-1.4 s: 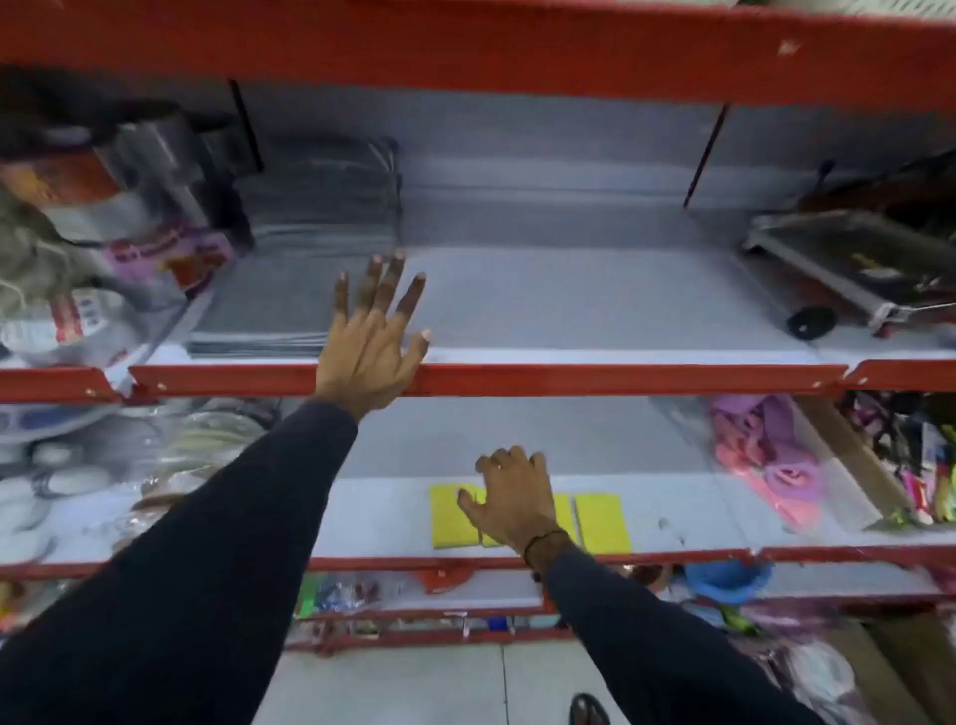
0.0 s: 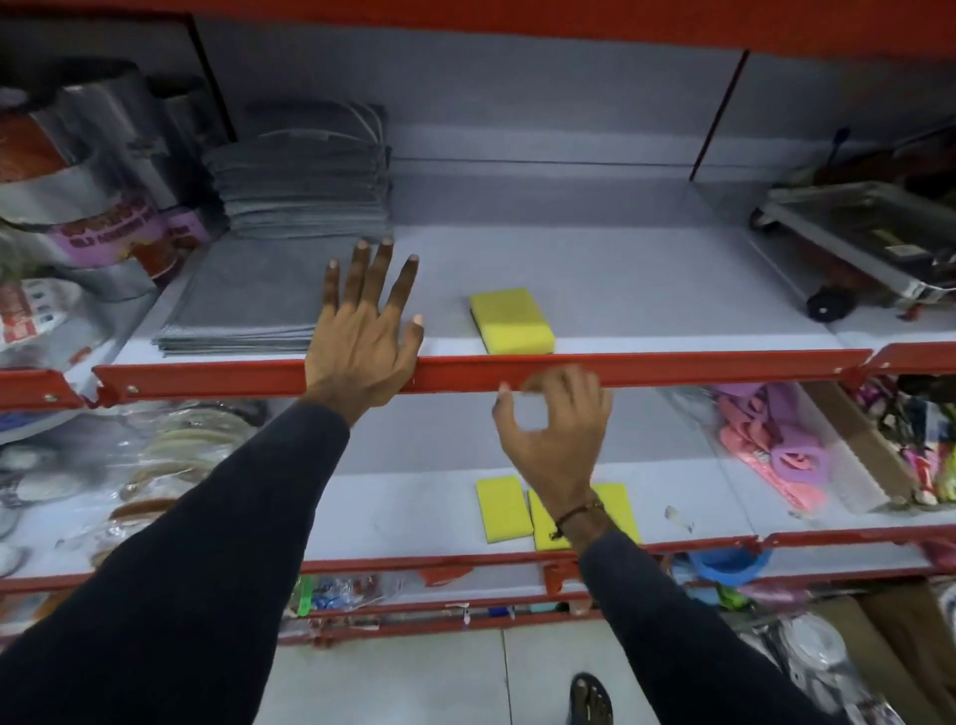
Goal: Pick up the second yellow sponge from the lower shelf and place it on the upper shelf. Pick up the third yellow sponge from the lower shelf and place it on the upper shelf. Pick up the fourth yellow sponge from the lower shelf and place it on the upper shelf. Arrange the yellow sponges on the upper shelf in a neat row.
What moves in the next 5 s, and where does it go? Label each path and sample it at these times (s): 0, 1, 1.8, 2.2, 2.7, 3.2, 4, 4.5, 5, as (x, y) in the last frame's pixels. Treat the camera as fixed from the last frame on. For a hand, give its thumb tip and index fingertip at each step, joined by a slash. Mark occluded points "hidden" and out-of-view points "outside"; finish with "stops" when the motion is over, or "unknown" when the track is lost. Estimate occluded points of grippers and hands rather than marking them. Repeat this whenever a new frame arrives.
yellow sponge: (503, 508) (586, 306) (597, 319) (597, 319) (597, 319) (597, 319) (593, 320) (590, 323) (585, 331)
yellow sponge: (551, 522) (551, 522) (509, 486) (691, 296) (668, 321) (668, 321) (668, 321) (668, 321) (660, 319)
yellow sponge: (615, 513) (615, 513) (615, 513) (615, 513) (615, 513) (649, 458) (735, 327) stops
left hand: (416, 315)/(402, 248) (419, 315)/(402, 247) (418, 317)/(403, 251) (417, 318)/(401, 251) (416, 319)/(399, 254) (418, 318)/(402, 251) (570, 379)/(533, 300) (543, 407)/(529, 319) (539, 403)/(532, 323)
right hand: (511, 384)/(526, 389) (574, 319)/(596, 310) (504, 514)/(517, 486) (670, 317)/(695, 305) (632, 442)/(653, 443) (631, 487)/(658, 459) (589, 345)/(597, 299) (600, 373)/(579, 321) (635, 341)/(649, 292)

